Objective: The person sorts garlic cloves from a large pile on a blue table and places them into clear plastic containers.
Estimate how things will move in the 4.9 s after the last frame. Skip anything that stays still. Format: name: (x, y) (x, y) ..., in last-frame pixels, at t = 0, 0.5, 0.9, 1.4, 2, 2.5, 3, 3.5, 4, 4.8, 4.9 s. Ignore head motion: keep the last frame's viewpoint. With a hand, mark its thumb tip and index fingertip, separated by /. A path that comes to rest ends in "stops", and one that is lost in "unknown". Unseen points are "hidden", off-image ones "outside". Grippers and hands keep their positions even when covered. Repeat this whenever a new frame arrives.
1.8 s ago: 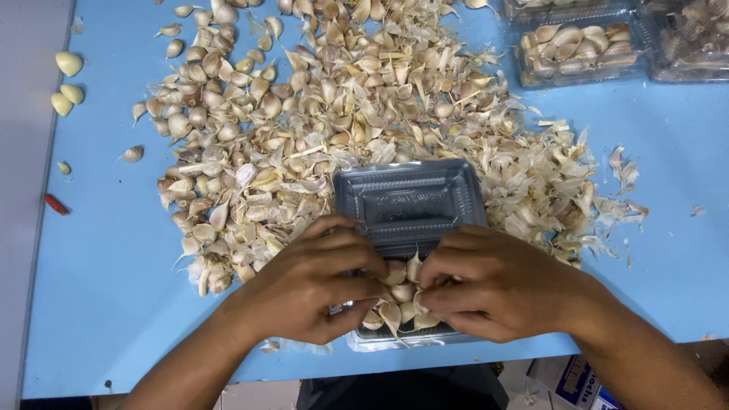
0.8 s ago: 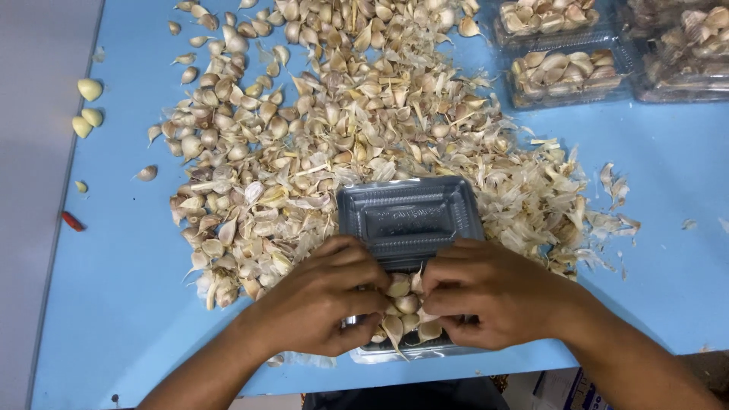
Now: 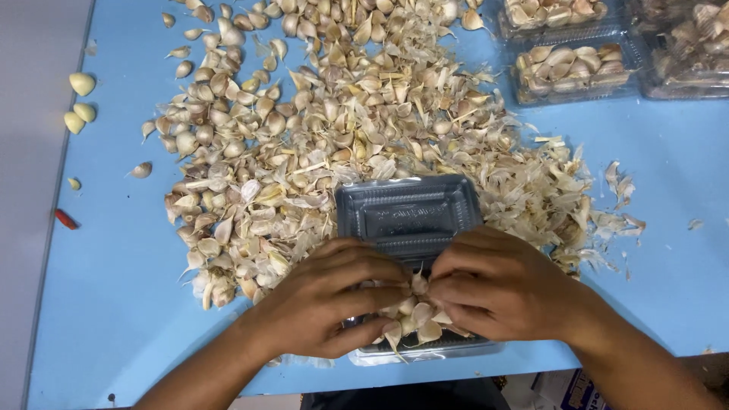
left hand: (391, 319)/(408, 299) (393, 310)/(403, 304) (382, 310)/(390, 306) (383, 300)/(386, 298) (382, 303)/(393, 299) (386, 302)/(394, 301) (358, 244)/(345, 203) (359, 243)/(341, 191) (357, 247)/(344, 201) (348, 251)/(334, 195) (350, 251)/(332, 192)
right hand: (430, 297)/(433, 299) (432, 299)/(433, 299) (421, 321)/(437, 322) (420, 315)/(437, 319) (425, 320)/(439, 324) (421, 319)/(443, 328) (450, 235)/(456, 208) (456, 220)/(468, 170) (452, 219)/(467, 170) (462, 209)/(473, 164) (462, 210)/(477, 169)

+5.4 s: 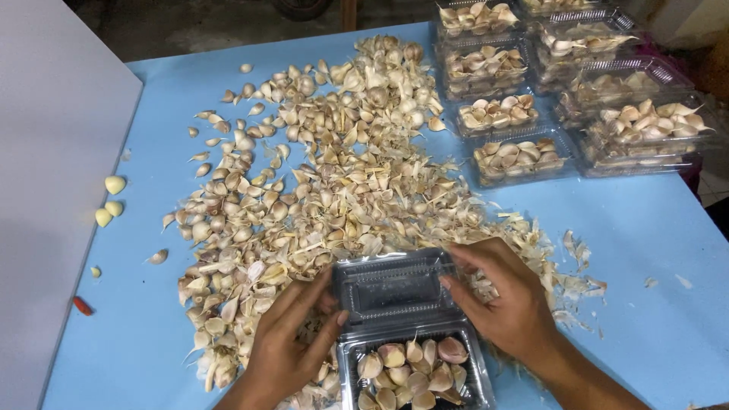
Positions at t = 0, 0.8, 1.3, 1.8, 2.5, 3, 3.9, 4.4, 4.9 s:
clear plastic clamshell container of garlic cloves: (404, 334) (407, 342) (409, 349) (407, 345) (408, 311) (405, 291) (392, 293) stops
left hand: (344, 316)/(326, 265) (359, 333)/(356, 330) (349, 327)/(350, 324) (358, 350)/(336, 345) (351, 346)/(341, 275) (344, 343)/(333, 264) (341, 323)/(339, 266) (346, 336)/(341, 275) (336, 315)/(342, 274)
right hand: (444, 281)/(448, 245) (453, 291)/(470, 291) (460, 325)/(465, 324) (469, 314)/(467, 335) (480, 267)/(477, 290) (479, 250)/(479, 277) (458, 290)/(456, 275) (456, 303)/(454, 279) (457, 300)/(454, 281)

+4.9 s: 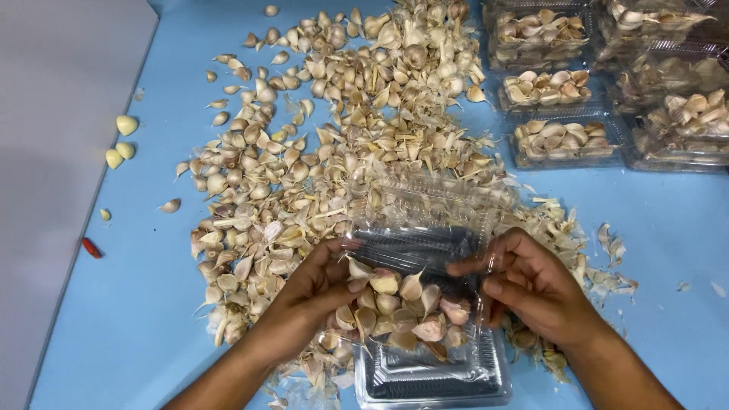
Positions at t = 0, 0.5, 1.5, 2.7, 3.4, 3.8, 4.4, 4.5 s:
clear plastic clamshell container of garlic cloves: (419, 273) (428, 251) (506, 160) (566, 123) (570, 128) (572, 132) (572, 128) (576, 123)
left hand: (360, 285)/(368, 243) (359, 300)/(370, 235) (475, 196)/(451, 146) (593, 145)/(521, 103) (601, 102)/(593, 64) (596, 118)/(566, 94) (608, 119)/(584, 88) (634, 142)/(593, 97)
right hand: (488, 283)/(488, 264) (514, 246)/(507, 254) (593, 180)/(597, 148) (621, 142)/(637, 113) (574, 184)/(606, 142) (592, 167)/(607, 152) (597, 158)/(605, 136) (600, 160)/(609, 138)

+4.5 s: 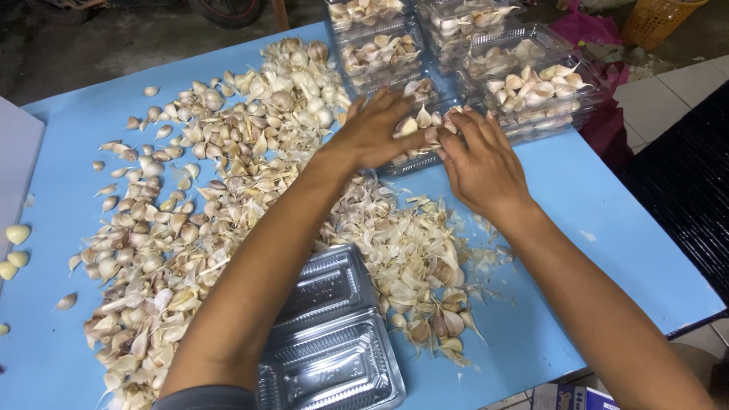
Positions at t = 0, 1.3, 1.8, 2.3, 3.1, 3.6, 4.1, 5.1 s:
left hand: (440, 134)/(416, 102) (262, 312)/(257, 246) (201, 331)/(202, 298) (197, 332)/(197, 301) (195, 335)/(195, 304) (196, 336)/(196, 304) stops
right hand: (440, 152)/(440, 132) (437, 232)/(427, 197) (434, 258)/(421, 234) (339, 239)/(330, 224) (304, 237)/(282, 223) (303, 215)/(290, 216) (312, 219)/(294, 220) (302, 224)/(279, 223)

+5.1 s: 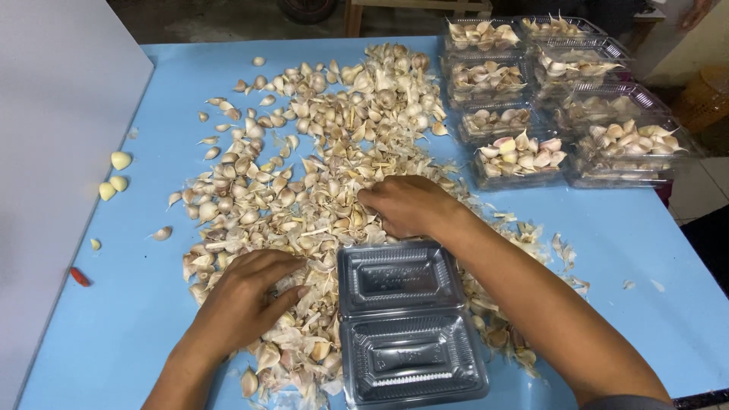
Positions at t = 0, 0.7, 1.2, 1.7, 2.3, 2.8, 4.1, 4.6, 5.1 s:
small bunch of unpeeled garlic cloves: hidden hidden hidden hidden hidden hidden hidden (396, 206) (421, 360)
right hand: (395, 215)/(371, 209) (397, 208)/(379, 212) (399, 217)/(372, 216) (391, 223)/(391, 228) (398, 223)/(384, 219) (413, 210)/(382, 212) (393, 215)/(387, 224) (399, 212)/(397, 212) (430, 357)/(422, 362)

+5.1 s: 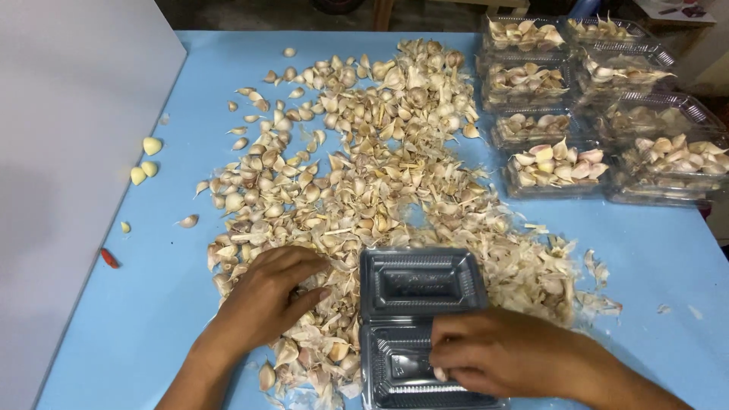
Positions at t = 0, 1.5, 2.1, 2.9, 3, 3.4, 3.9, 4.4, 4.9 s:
right hand: (451, 370)/(442, 374) (518, 296)/(508, 299) (511, 294)/(493, 293) (407, 243)/(401, 206) (381, 200)/(379, 167) (337, 136)/(331, 110) (331, 137)/(324, 125) (336, 143)/(324, 126) (337, 143)/(328, 128)

